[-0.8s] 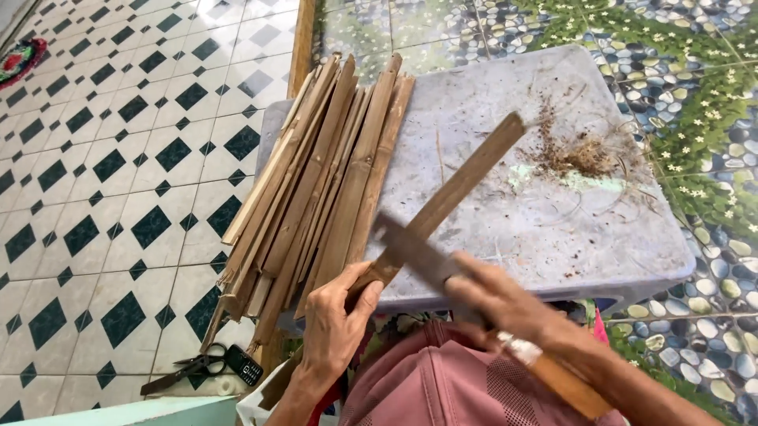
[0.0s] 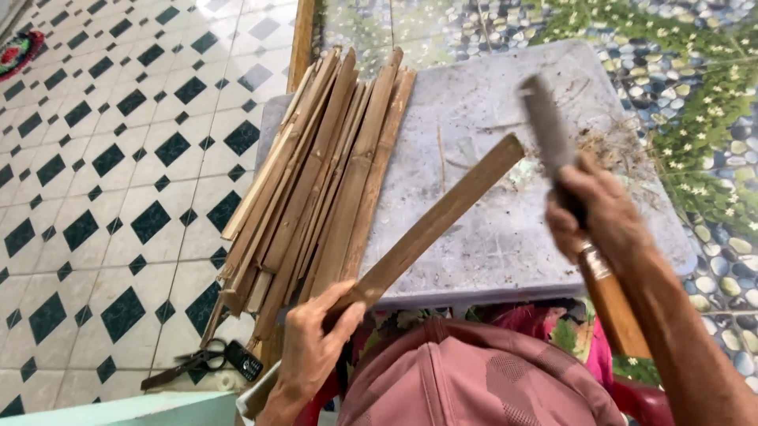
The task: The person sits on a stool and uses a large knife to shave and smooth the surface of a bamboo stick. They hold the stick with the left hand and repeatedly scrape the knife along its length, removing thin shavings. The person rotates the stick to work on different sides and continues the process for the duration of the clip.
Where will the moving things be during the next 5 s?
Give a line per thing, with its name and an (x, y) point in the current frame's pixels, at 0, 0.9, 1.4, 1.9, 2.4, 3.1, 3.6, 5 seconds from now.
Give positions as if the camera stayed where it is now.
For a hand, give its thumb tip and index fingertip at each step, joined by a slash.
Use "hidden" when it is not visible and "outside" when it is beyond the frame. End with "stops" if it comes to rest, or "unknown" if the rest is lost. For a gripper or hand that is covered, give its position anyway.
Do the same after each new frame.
split bamboo stick: (429, 225) (435, 221) (436, 216) (426, 217) (415, 255) (422, 260) (398, 225) (430, 231)
large knife with wooden handle: (580, 222) (492, 289) (472, 314) (459, 300) (542, 247) (492, 296) (538, 257) (474, 313)
left hand: (361, 306)/(360, 279) (371, 307)/(374, 267) (375, 316)/(377, 256) (373, 316)/(372, 262) (353, 346)/(368, 287) (372, 339)/(388, 294) (358, 317)/(377, 312) (371, 310)/(368, 282)
right hand: (554, 179)/(553, 189) (478, 248)/(468, 254) (446, 286)/(458, 297) (450, 300)/(446, 265) (517, 213)/(515, 225) (471, 268)/(453, 268) (522, 224)/(513, 232) (444, 288)/(439, 296)

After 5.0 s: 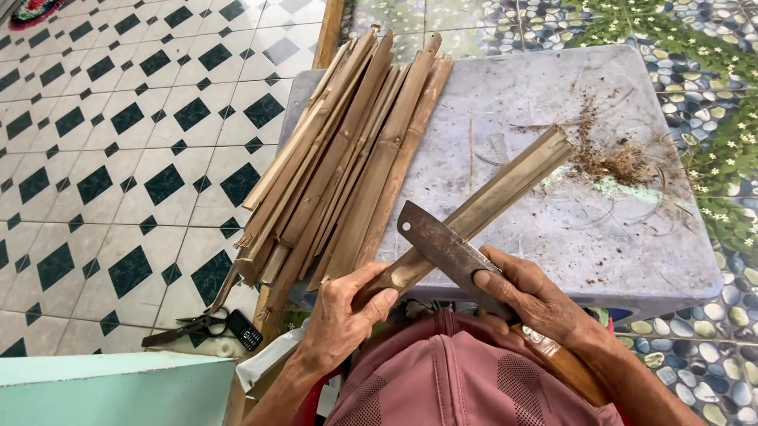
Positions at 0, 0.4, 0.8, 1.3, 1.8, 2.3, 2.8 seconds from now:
split bamboo stick: (462, 221) (422, 224) (445, 241) (449, 229) (426, 211) (452, 203) (456, 208)
large knife with wooden handle: (502, 308) (587, 253) (588, 242) (537, 282) (563, 281) (514, 295) (522, 289)
left hand: (395, 293)/(392, 266) (365, 297)/(372, 287) (373, 306)/(380, 290) (385, 297)/(389, 280) (377, 288)/(383, 277) (394, 280)/(400, 271) (388, 286)/(394, 270)
right hand: (474, 279)/(466, 287) (574, 209)/(559, 215) (576, 203)/(556, 209) (511, 256)/(506, 266) (543, 242)/(530, 249) (491, 268)/(472, 268) (508, 263)/(491, 264)

